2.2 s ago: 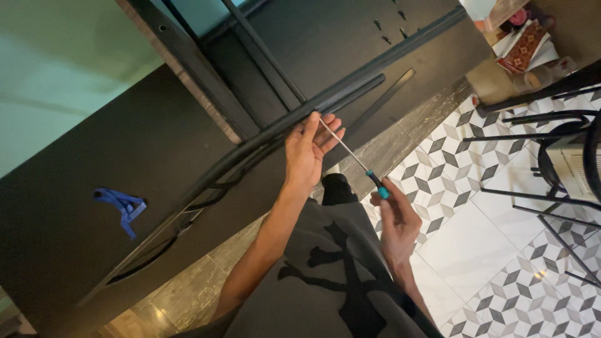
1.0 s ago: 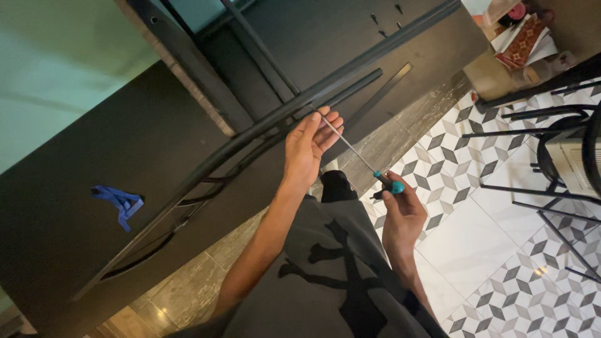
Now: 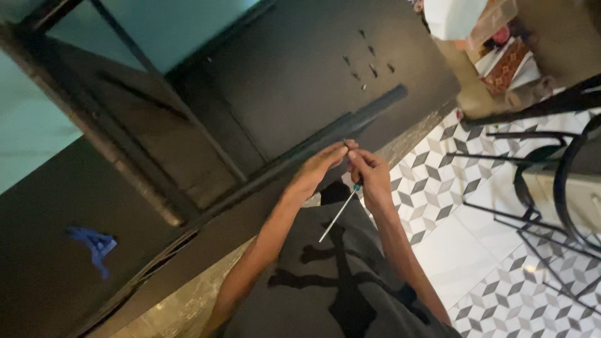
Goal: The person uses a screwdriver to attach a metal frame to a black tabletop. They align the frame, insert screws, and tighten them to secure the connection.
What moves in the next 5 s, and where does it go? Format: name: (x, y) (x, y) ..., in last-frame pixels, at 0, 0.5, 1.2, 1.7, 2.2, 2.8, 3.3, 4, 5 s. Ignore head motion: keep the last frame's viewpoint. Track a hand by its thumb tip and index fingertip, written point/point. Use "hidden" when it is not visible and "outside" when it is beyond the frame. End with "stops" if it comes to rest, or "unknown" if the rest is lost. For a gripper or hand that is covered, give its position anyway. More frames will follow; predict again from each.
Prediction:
screwdriver with teal and black handle: (346, 204) (359, 119) (362, 107) (345, 152) (309, 215) (274, 244) (272, 245) (267, 246) (267, 253)
small black screw: (346, 144) (358, 110) (371, 74) stops
left hand: (342, 149)/(352, 144) (319, 121)/(325, 117) (306, 129)/(311, 125) (301, 156)/(303, 147) (272, 191)/(275, 190) (235, 216)/(242, 207) (233, 219)/(241, 210) (232, 215)/(245, 207) (224, 211)/(245, 203)
right hand: (354, 154)/(347, 155) (374, 94)/(375, 97) (377, 87)/(376, 94) (357, 152)/(352, 153) (323, 232)/(321, 226) (285, 262)/(283, 249) (283, 264)/(280, 251) (277, 265)/(277, 254) (265, 282)/(281, 286)

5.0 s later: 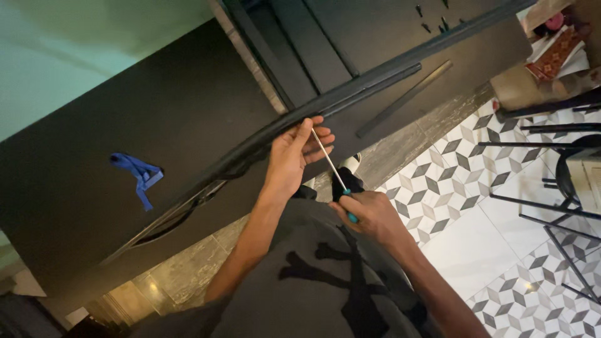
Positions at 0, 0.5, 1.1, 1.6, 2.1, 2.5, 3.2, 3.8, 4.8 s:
left hand: (304, 120)/(320, 119) (262, 69)/(222, 38) (275, 65)/(219, 22) (263, 63)/(219, 23) (261, 61)/(216, 21) (268, 58)/(243, 13) (289, 69)/(279, 73) (288, 72)/(256, 80) (288, 70)/(262, 78)
right hand: (332, 205)/(350, 210) (347, 203)/(352, 172) (367, 200)/(347, 187) (350, 212)/(401, 185) (386, 223)/(342, 197) (343, 198)/(324, 192) (341, 194)/(326, 197) (336, 211)/(338, 190) (348, 233)/(349, 182)

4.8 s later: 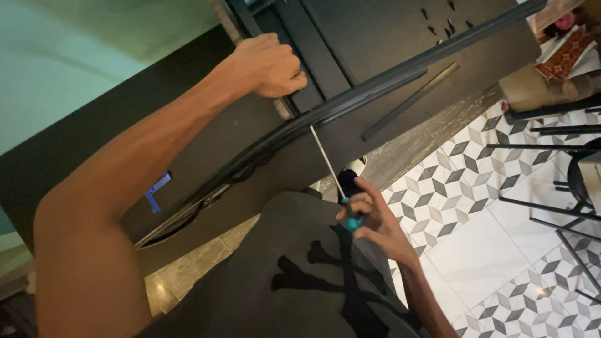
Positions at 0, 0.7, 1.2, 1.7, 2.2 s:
left hand: (298, 73)/(272, 82) (298, 71)/(272, 80) (300, 72)/(276, 78) (302, 70)/(281, 75) (308, 70)/(286, 71)
right hand: (356, 237)/(358, 185) (358, 217)/(355, 199) (370, 216)/(376, 187) (361, 215)/(353, 204) (360, 220)/(365, 190)

